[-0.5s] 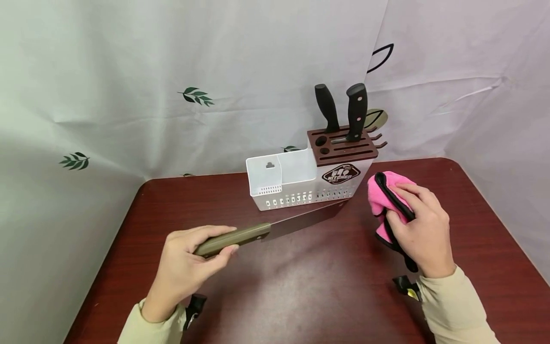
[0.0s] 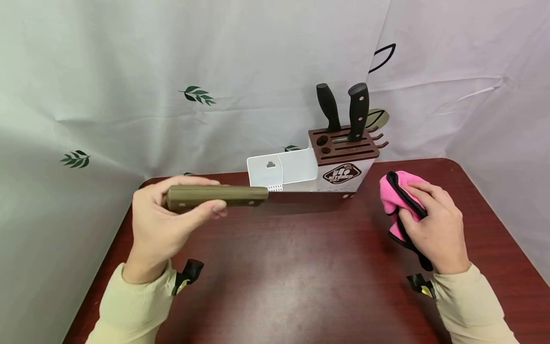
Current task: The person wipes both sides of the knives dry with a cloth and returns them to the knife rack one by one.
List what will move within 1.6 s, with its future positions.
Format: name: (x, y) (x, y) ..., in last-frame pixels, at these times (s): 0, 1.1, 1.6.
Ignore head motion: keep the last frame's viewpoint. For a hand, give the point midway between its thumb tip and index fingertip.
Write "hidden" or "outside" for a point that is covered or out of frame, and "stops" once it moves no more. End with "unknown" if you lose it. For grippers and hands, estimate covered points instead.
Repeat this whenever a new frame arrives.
cleaver with olive-green handle: (279, 199) (299, 128) (316, 126)
pink cloth with black trim: (401, 202) (423, 193) (416, 189)
left hand: (211, 197) (248, 103) (276, 95)
right hand: (406, 197) (427, 188) (421, 186)

